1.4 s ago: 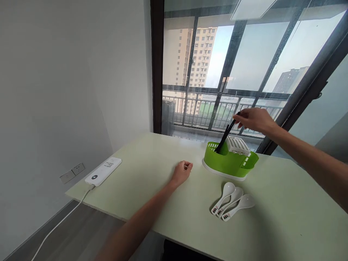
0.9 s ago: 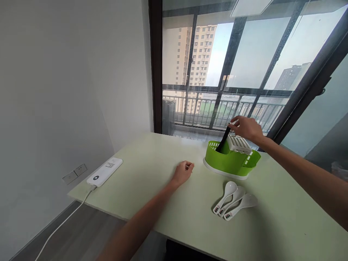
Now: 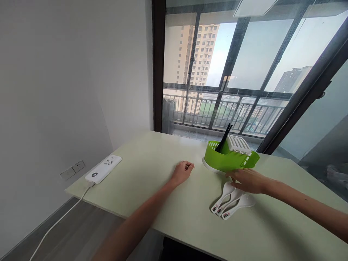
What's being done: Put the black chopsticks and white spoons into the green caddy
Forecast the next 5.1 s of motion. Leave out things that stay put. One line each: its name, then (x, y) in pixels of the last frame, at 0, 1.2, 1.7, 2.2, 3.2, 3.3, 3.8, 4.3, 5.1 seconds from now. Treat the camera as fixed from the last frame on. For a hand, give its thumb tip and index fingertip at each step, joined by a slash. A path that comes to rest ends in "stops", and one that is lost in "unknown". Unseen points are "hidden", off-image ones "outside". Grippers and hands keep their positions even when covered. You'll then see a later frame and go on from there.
white spoon: (223, 196) (225, 133) (223, 148) (220, 150) stops
white spoon: (239, 205) (239, 205) (239, 205) (239, 205) (238, 205) (239, 207) (235, 169) (221, 129) hidden
right hand: (233, 182)/(225, 179) (238, 126)/(236, 125) (229, 147)/(226, 149) (228, 151)/(224, 152) (246, 200)/(248, 203) (247, 202)/(249, 206) (249, 157)/(246, 159) (234, 122)/(233, 122) (221, 141)/(220, 144)

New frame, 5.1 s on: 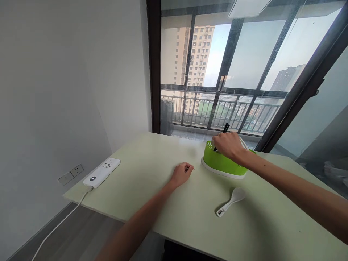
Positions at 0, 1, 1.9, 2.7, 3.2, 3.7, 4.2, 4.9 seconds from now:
white spoon: (231, 201) (231, 201) (228, 204) (222, 184) (224, 150) (216, 136) (207, 143) (242, 144)
right hand: (220, 141)/(219, 144) (222, 156)/(217, 153) (245, 204)/(234, 199) (230, 188)/(227, 183) (232, 145)/(229, 142) (214, 132)/(219, 132) (204, 145)/(211, 144) (210, 138)/(212, 140)

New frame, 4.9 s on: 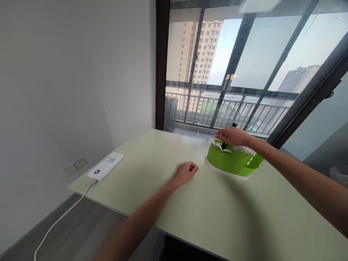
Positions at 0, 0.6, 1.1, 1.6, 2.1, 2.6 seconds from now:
green utensil caddy: (234, 159) (235, 159) (251, 160) (265, 161) (268, 158) (268, 158)
right hand: (215, 136)/(217, 139) (233, 145)/(235, 141) unknown

